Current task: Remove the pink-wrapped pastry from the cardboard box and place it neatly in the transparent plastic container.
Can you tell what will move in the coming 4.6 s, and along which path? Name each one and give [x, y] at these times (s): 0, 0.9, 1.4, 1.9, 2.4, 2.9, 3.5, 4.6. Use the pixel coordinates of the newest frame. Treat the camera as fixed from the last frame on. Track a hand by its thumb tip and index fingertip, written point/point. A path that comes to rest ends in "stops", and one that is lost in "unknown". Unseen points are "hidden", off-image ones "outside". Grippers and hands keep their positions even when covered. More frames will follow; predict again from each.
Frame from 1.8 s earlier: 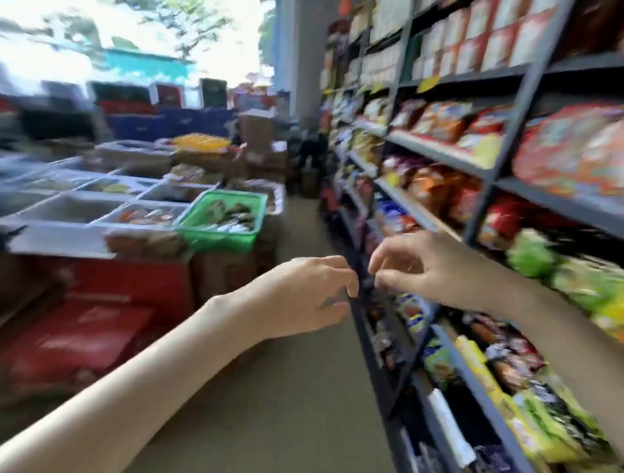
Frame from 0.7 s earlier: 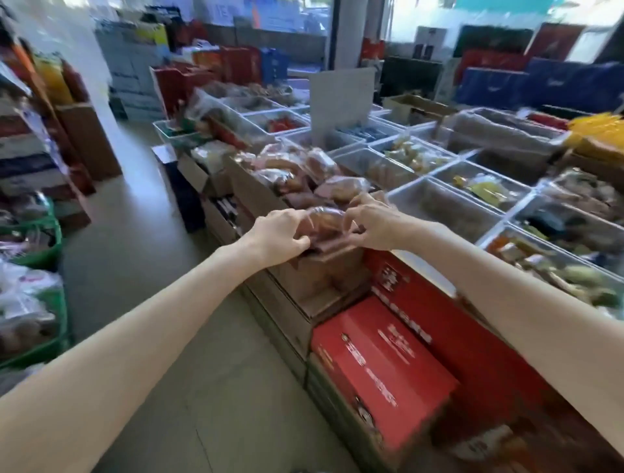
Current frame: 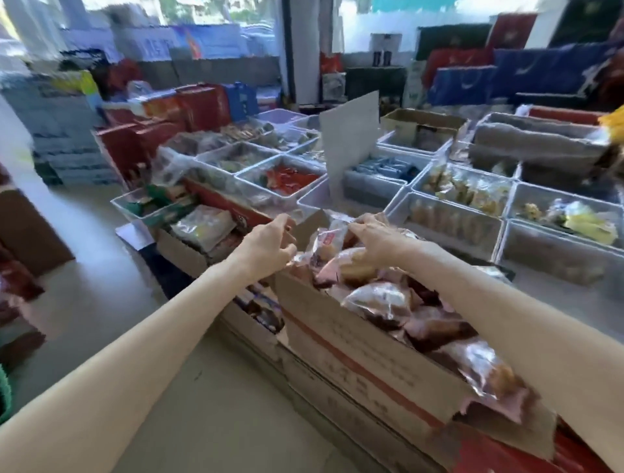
pink-wrapped pastry: hidden [338, 231] [343, 236] [336, 189] [329, 153] [355, 197] stops
left hand: [294, 246]/[291, 227] [318, 222]/[326, 228] [314, 201]/[323, 201] [320, 188]/[330, 181] [319, 148]/[327, 156] [316, 187]/[316, 181] [308, 190]/[311, 183] [342, 185]/[350, 181]
right hand: [347, 254]/[346, 233] [339, 213]/[339, 213] [342, 222]/[336, 222] [334, 161]/[333, 159] [327, 146]/[328, 153] [349, 195]/[358, 190] [355, 193]/[365, 185] [356, 187]/[354, 192]

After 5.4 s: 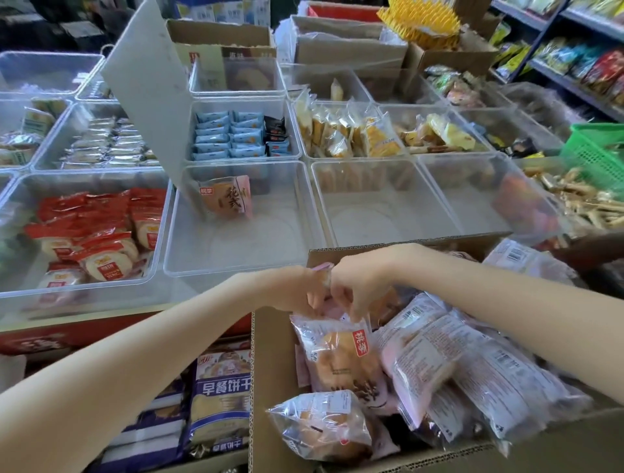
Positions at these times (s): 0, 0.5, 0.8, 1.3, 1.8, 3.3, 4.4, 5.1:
pink-wrapped pastry: [343, 359] [283, 208] [229, 191] [217, 211] [225, 207] stops
pink-wrapped pastry: [425, 359] [425, 359] [425, 359] [425, 359] [425, 359] [229, 186] [233, 240] [229, 237]
pink-wrapped pastry: [374, 299] [374, 299] [374, 299] [374, 299] [374, 299] [374, 299] hidden [374, 322]
left hand: [316, 311]/[319, 314] [267, 199]/[263, 186] [211, 181]/[210, 177] [164, 205]/[172, 198] [196, 202]/[204, 198] [221, 222]/[231, 211] [205, 228]/[216, 227] [403, 292]/[396, 255]
right hand: [352, 321]/[354, 314] [268, 147]/[269, 149] [238, 206]/[236, 191] [226, 218]/[226, 189] [243, 199]/[243, 181] [250, 191]/[254, 177] [244, 221]/[248, 200] [455, 289]/[452, 253]

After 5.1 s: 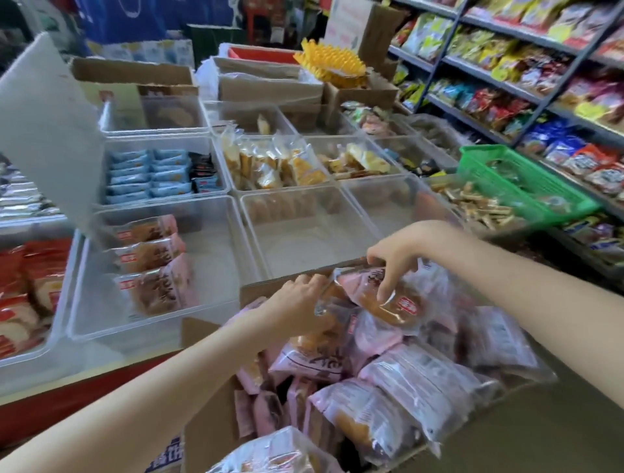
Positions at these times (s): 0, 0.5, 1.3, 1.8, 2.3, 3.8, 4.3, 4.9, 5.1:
pink-wrapped pastry: [312, 349] [298, 346] [142, 283] [150, 308] stops
pink-wrapped pastry: [385, 295] [369, 282] [178, 239] [177, 273] [201, 231] [194, 239] [203, 231] stops
pink-wrapped pastry: hidden hidden hidden hidden [297, 284] [297, 284] [297, 284] [337, 294] [336, 296]
left hand: [334, 314]/[325, 279] [302, 348]/[294, 312] [138, 290]/[115, 239] [126, 310]/[132, 286] [177, 296]/[177, 252] [149, 270]/[158, 245] [201, 258]/[218, 251] [276, 315]/[289, 303] [286, 306]/[300, 285]
right hand: [377, 304]/[373, 270] [357, 298]/[348, 276] [165, 263]/[179, 207] [161, 275]/[180, 240] [196, 247]/[197, 201] [206, 233]/[187, 220] [226, 247]/[224, 247] [358, 299]/[344, 272] [344, 278]/[341, 275]

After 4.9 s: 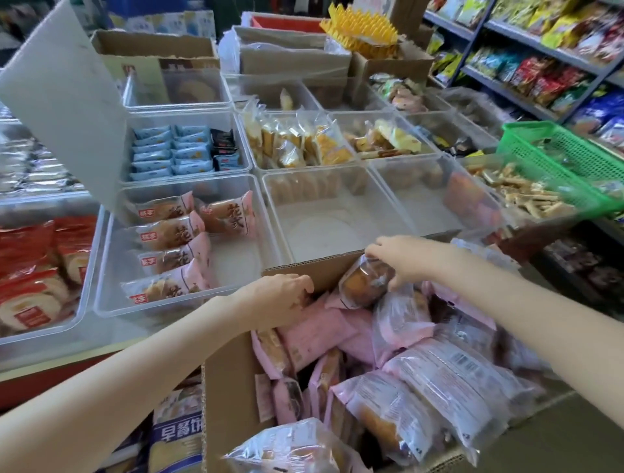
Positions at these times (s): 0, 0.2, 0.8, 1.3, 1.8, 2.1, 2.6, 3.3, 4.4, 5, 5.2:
pink-wrapped pastry: [363, 282] [362, 284] [253, 212] [219, 166] [226, 233] [222, 233] [230, 227] stops
pink-wrapped pastry: [402, 317] [402, 317] [402, 317] [402, 317] [402, 317] [402, 317] [402, 317] [366, 331] [218, 174] [212, 227] [228, 236]
left hand: [298, 301]/[312, 289] [309, 292]/[324, 271] [241, 223]/[240, 226] [185, 226]/[183, 208] [169, 266]/[174, 246] [172, 245]/[180, 235] [304, 252]/[317, 250] [348, 331]/[337, 298] [213, 213]/[213, 213] [186, 258]/[184, 241] [188, 254]/[183, 230]
right hand: [386, 287]/[370, 259] [370, 265]/[368, 261] [285, 167]/[274, 132] [225, 190]/[222, 145] [238, 222]/[219, 210] [237, 224]/[219, 207] [337, 242]/[326, 247] [337, 297]/[334, 288] [224, 189]/[227, 151] [210, 227]/[200, 208] [226, 236]/[211, 216]

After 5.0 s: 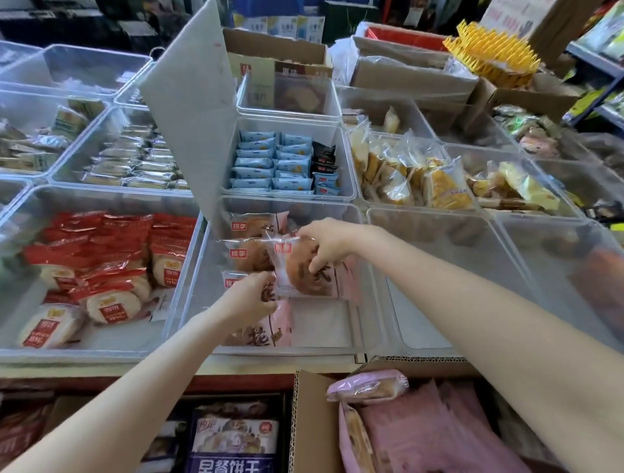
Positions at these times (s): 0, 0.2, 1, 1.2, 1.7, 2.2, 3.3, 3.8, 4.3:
pink-wrapped pastry: [310, 265] [323, 279] [329, 292] stops
pink-wrapped pastry: outside outside outside outside outside [465, 384] [333, 274] [319, 307] [321, 327]
left hand: [276, 297]/[275, 273] [278, 293]/[277, 260] [328, 303]/[338, 295] [414, 371]/[419, 367] outside [451, 429]/[440, 334] [327, 266]/[321, 241] [261, 327]/[268, 303] [269, 332]/[291, 292]
right hand: [311, 268]/[301, 240] [324, 281]/[309, 250] [356, 285]/[356, 279] [431, 335]/[427, 332] outside [531, 352]/[517, 361] [351, 296]/[335, 248] [314, 317]/[316, 290] [330, 337]/[324, 308]

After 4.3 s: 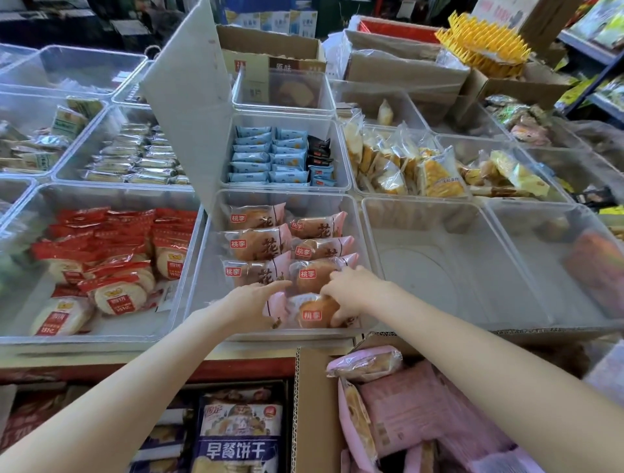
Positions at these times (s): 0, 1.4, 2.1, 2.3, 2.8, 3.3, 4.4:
pink-wrapped pastry: [320, 311] [352, 314] stops
pink-wrapped pastry: hidden outside outside outside [566, 239] [464, 244] [325, 212]
left hand: [271, 316]/[290, 278] [542, 376]/[553, 356] outside outside/[608, 301] [492, 223]/[468, 230] [434, 261]/[413, 230] [315, 256]/[312, 232]
right hand: [329, 319]/[323, 293] outside/[595, 346] outside/[619, 314] outside/[591, 263] [505, 210]/[497, 182] [450, 254]/[427, 210] [330, 211]/[313, 177]

